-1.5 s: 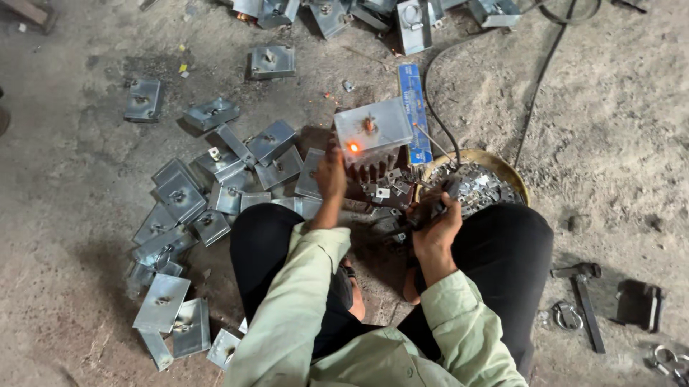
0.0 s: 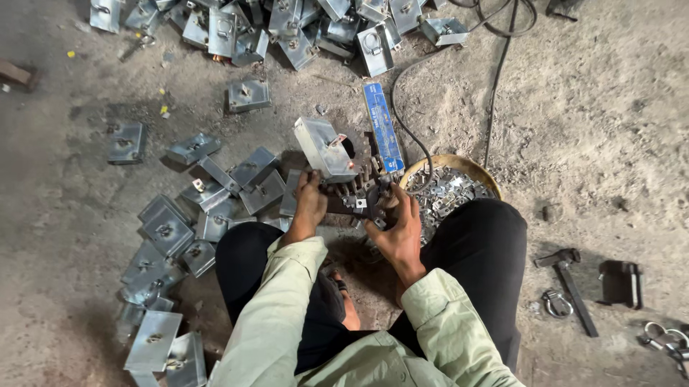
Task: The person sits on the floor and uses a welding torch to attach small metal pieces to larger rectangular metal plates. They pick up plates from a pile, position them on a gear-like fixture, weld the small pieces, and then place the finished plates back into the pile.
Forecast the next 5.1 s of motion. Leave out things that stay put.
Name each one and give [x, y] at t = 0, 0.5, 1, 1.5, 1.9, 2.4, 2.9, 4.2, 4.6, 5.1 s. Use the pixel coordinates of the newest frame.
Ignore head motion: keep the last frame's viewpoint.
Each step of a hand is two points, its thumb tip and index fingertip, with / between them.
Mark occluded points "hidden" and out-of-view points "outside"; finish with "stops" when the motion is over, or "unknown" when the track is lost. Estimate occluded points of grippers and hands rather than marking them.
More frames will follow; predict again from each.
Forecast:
welding electrode holder: [385, 200] [377, 200] [369, 202] [374, 199] [377, 199] [426, 178] [439, 172] [442, 174] [428, 175] [423, 175]
rectangular metal box plate: [325, 148] [319, 145] [318, 143] [317, 140] [318, 140] [327, 147] [345, 144] stops
left hand: [316, 172]/[317, 168] [322, 171]/[322, 166] [325, 176]/[321, 167] [325, 175]/[320, 163] [322, 174]/[319, 164] [342, 177]/[342, 173] [354, 197]/[350, 198] [337, 187]/[332, 172] [337, 171]/[332, 171] [330, 176]/[324, 173]
right hand: [369, 222]/[395, 183] [364, 220]/[384, 180] [360, 221]/[368, 183] [363, 218]/[374, 179] [367, 216]/[386, 177] [406, 192]/[442, 173] [420, 188]/[452, 172] [424, 193]/[456, 175] [413, 195]/[443, 174] [410, 196]/[438, 172]

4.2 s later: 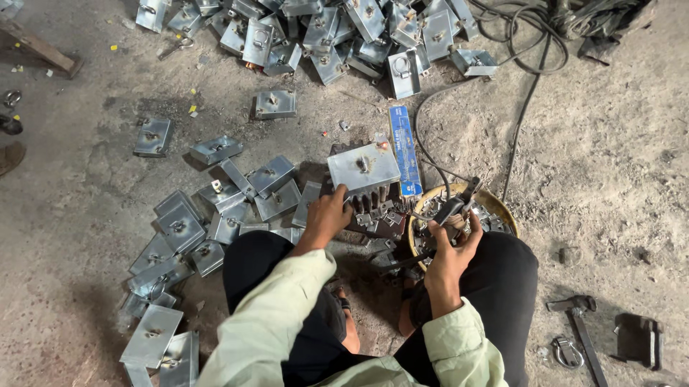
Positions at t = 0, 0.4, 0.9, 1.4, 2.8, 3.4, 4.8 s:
welding electrode holder: [454, 207] [440, 207] [435, 205] [400, 217] [381, 219] [381, 222] [438, 221]
left hand: [348, 204]/[344, 189] [350, 189]/[345, 188] [342, 192]/[336, 189] [348, 187]/[349, 189] [342, 190]/[343, 191] [342, 190]/[341, 191] [328, 153]/[325, 144]
right hand: [434, 224]/[468, 210] [423, 224]/[454, 207] [420, 225]/[450, 205] [379, 237]/[415, 210] [360, 239]/[390, 205] [361, 238]/[387, 205] [446, 219]/[434, 214]

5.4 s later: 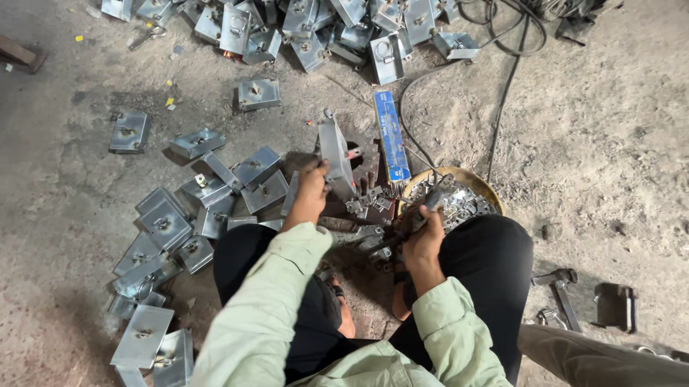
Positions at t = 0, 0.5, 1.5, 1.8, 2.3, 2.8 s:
welding electrode holder: [421, 211] [393, 208] [387, 206] [384, 207] [383, 208] [436, 200]
rectangular metal box plate: [336, 158] [340, 147] [342, 139] [342, 147] [335, 152] [337, 157]
small metal tab: [352, 154] [364, 163] hidden hidden hidden [366, 174]
right hand: [424, 210]/[424, 202] [379, 225]/[409, 191] [374, 223]/[390, 190] [373, 226]/[389, 191] [373, 227]/[387, 190] [419, 210]/[446, 199]

